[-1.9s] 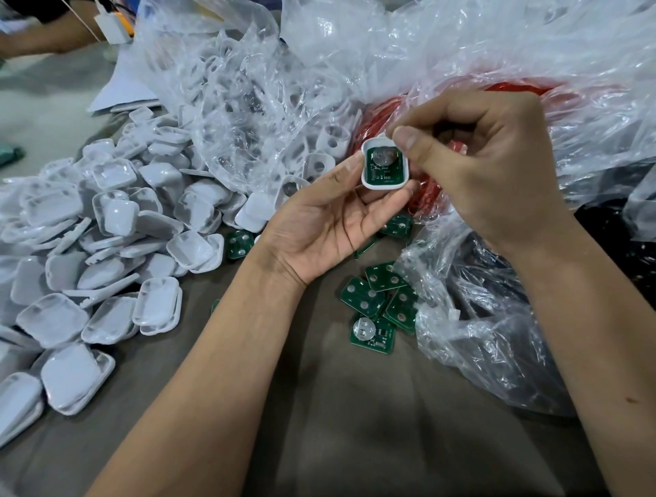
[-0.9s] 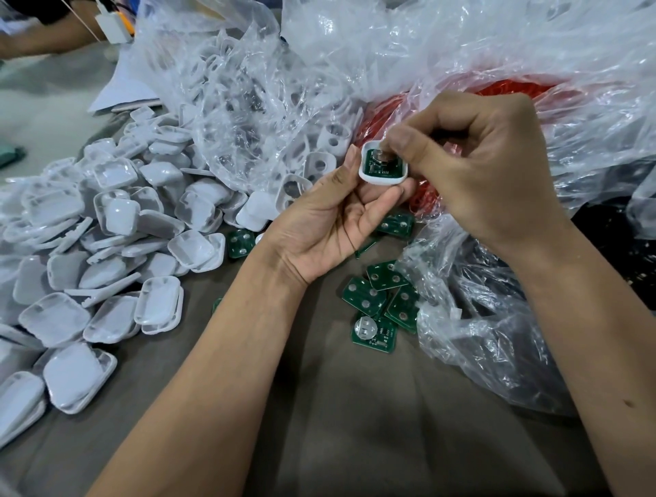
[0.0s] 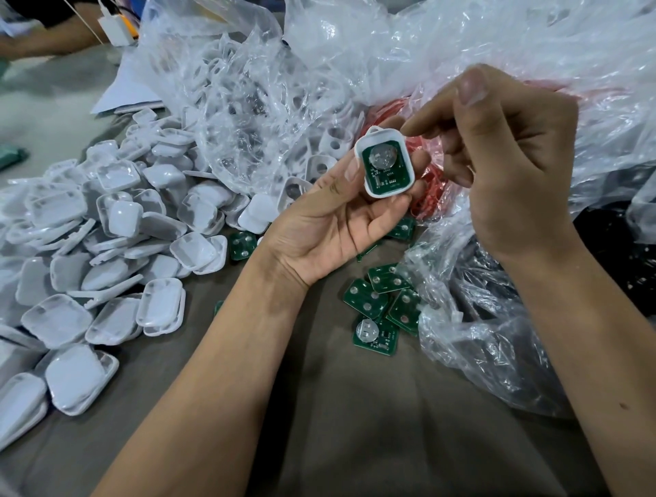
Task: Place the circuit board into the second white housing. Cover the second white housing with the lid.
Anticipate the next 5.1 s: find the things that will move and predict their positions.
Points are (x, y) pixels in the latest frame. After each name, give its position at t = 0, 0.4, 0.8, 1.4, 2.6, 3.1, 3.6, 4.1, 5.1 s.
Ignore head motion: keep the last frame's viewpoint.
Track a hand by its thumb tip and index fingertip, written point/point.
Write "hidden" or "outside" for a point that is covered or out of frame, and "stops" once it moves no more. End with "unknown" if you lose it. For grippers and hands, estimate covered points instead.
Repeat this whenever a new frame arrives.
white housing with black and red button: (384, 162) (383, 163) (383, 164) (383, 165) (375, 158) (362, 159) (366, 159) (339, 136) (183, 132)
green circuit board with coin battery: (385, 166) (384, 167) (383, 168) (383, 166) (374, 161) (362, 160) (366, 159) (339, 135) (183, 129)
left hand: (380, 175)/(404, 147) (376, 175)/(403, 142) (376, 168)/(411, 153) (378, 166)/(406, 156) (370, 159)/(398, 142) (346, 155)/(398, 163) (357, 157)/(404, 165) (313, 130)/(368, 130) (165, 133)/(222, 111)
right hand: (455, 88)/(411, 115) (441, 94)/(399, 130) (422, 101)/(394, 142) (421, 110)/(389, 139) (401, 128)/(381, 144) (396, 133)/(375, 149) (394, 136)/(380, 153) (413, 108)/(389, 121) (276, 278)/(294, 237)

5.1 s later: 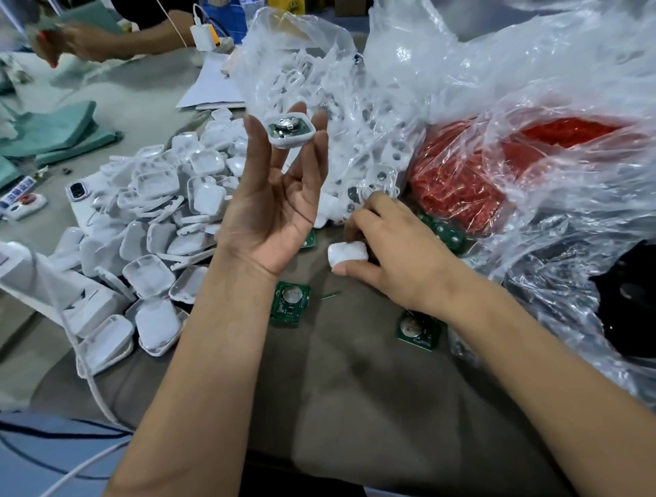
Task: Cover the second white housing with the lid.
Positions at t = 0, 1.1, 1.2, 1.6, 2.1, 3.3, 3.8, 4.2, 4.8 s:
white housing with black and red button: (289, 130) (415, 169) (417, 169) (415, 162) (435, 181) (439, 185) (442, 190) (451, 184) (443, 187)
green circuit board with coin battery: (289, 128) (419, 169) (421, 170) (415, 162) (434, 182) hidden hidden hidden hidden
white plastic lid: (347, 254) (462, 154) (477, 155) (496, 139) (463, 161) (440, 178) (443, 186) (452, 181) (443, 185)
left hand: (280, 129)/(319, 116) (424, 186)/(425, 149) (427, 184)/(432, 151) (396, 151)/(438, 157) (416, 161)/(451, 178) (420, 166)/(457, 179) (426, 170)/(458, 185) (433, 179)/(434, 188) (428, 187)/(428, 190)
right hand: (332, 268)/(350, 235) (458, 170)/(448, 143) (460, 166)/(460, 151) (505, 147)/(502, 116) (469, 161)/(473, 132) (445, 178)/(443, 158) (447, 186)/(445, 169) (446, 181)/(459, 164) (453, 182)/(448, 183)

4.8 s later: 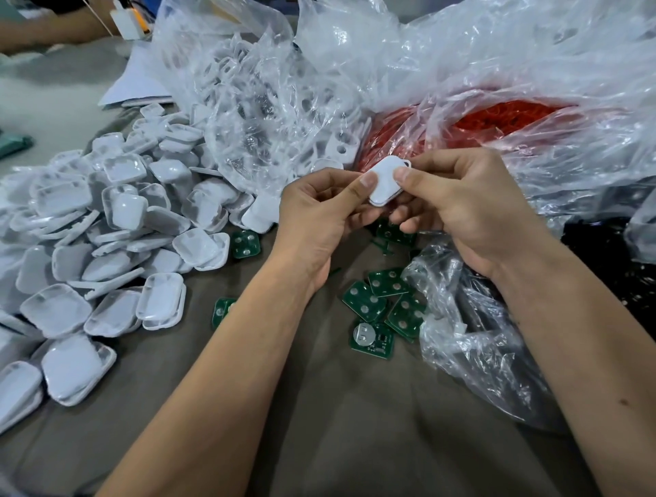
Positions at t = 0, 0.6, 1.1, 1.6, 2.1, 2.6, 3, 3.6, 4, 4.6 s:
white housing with black and red button: (386, 181) (386, 182) (384, 184) (383, 184) (383, 176) (384, 165) (388, 169) (384, 164) (385, 185) (400, 170)
white plastic lid: (386, 179) (385, 180) (384, 182) (382, 182) (383, 174) (383, 160) (387, 165) (384, 162) (384, 184) (399, 172)
left hand: (372, 182)/(372, 186) (381, 197)/(375, 175) (382, 204)/(374, 182) (383, 206)/(374, 183) (363, 173)/(361, 171) (363, 172)/(359, 169) (361, 176)/(351, 182) (366, 172)/(362, 149) (369, 183)/(367, 181) (374, 177)/(381, 177)
right hand: (397, 175)/(392, 176) (397, 180)/(390, 167) (393, 184)/(390, 173) (393, 186)/(390, 174) (391, 182)/(390, 160) (382, 177)/(390, 165) (381, 174)/(394, 165) (388, 162)/(401, 151) (391, 170)/(400, 170) (398, 157)/(401, 153)

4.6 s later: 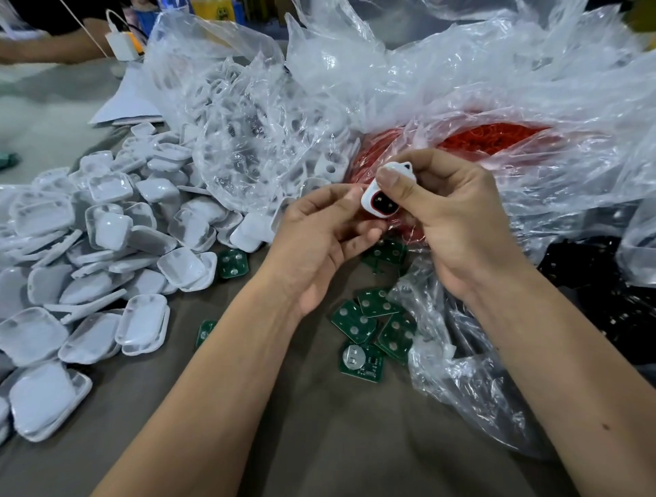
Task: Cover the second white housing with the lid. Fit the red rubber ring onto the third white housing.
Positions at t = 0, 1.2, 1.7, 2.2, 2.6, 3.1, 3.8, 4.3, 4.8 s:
white housing with black and red button: (387, 190) (392, 183) (445, 201) (421, 200) (403, 49) hidden hidden hidden hidden
white plastic lid: (386, 192) (393, 185) (447, 202) (422, 201) (404, 51) hidden hidden hidden hidden
left hand: (362, 196)/(370, 195) (368, 194)/(379, 193) (412, 225)/(408, 230) (344, 174)/(357, 190) (366, 59)/(367, 68) (379, 61)/(373, 59) (440, 100)/(442, 89) (534, 215)/(538, 210) (266, 139)/(286, 132)
right hand: (385, 177)/(388, 173) (410, 151)/(370, 159) (485, 119)/(432, 171) (407, 148)/(393, 156) outside/(395, 16) outside (494, 50)/(487, 79) (544, 279)/(557, 258) (340, 160)/(326, 166)

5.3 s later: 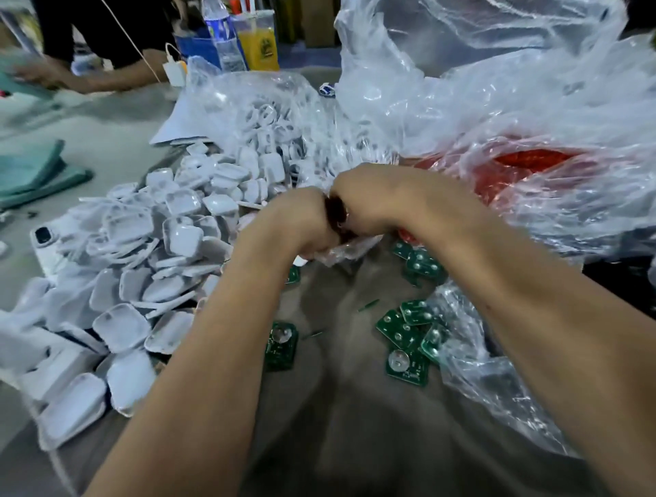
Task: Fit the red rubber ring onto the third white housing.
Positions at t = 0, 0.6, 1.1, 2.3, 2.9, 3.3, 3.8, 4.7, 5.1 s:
white housing with two empty holes: hidden hidden hidden (383, 223) (386, 227) (388, 225) (398, 242) (376, 240) (373, 229)
red rubber ring: hidden hidden hidden hidden hidden hidden hidden (469, 125) (439, 190)
small black button piece: hidden hidden hidden (421, 207) (456, 228) hidden hidden hidden (462, 226)
clear plastic bag of white housings: (287, 143) (268, 129) (294, 146) stops
left hand: (327, 232)/(330, 234) (362, 163)/(351, 168) (521, 199)/(512, 218) (363, 214)/(388, 218) (371, 215)/(391, 216) (378, 217)/(395, 216) (408, 232)/(398, 221) (394, 243)/(391, 229) (376, 206)/(372, 207)
right hand: (345, 218)/(345, 218) (406, 150)/(411, 146) (574, 325)/(574, 284) (417, 217)/(421, 207) (448, 217)/(442, 212) (506, 153)/(516, 143) (520, 141)/(514, 128) (454, 146)/(461, 153) (460, 177)/(410, 186)

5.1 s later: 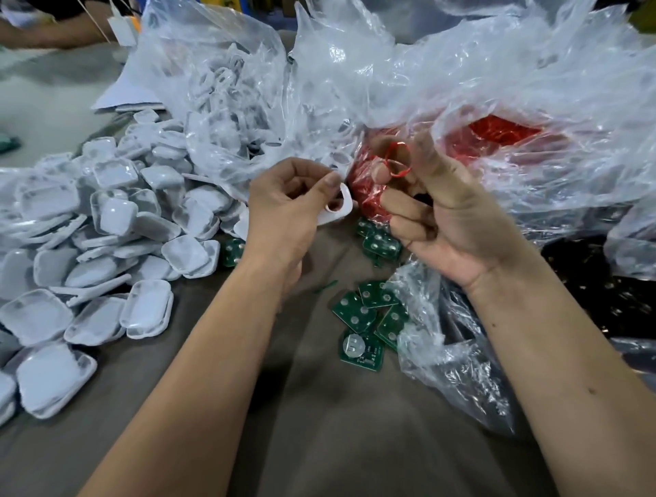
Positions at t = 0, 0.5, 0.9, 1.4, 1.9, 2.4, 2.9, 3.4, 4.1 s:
white housing with two empty holes: (332, 204) (338, 199) (348, 200) (345, 195) (340, 197) (353, 198) (354, 198) (351, 198) (336, 216)
red rubber ring: (398, 159) (389, 165) (373, 161) (379, 163) (381, 168) (390, 168) (392, 170) (394, 173) (383, 173)
left hand: (336, 179)/(331, 180) (341, 185)/(353, 180) (372, 183)/(370, 181) (383, 182)/(371, 169) (375, 181)/(365, 170) (384, 186)/(377, 170) (385, 188)/(379, 174) (384, 193)/(377, 178) (321, 166)/(340, 206)
right hand: (419, 143)/(368, 154) (401, 154)/(370, 157) (377, 163)/(369, 172) (391, 149)/(373, 170) (387, 160)/(376, 165) (392, 156)/(387, 166) (393, 156)/(386, 169) (392, 154)/(395, 175) (391, 167)/(393, 180)

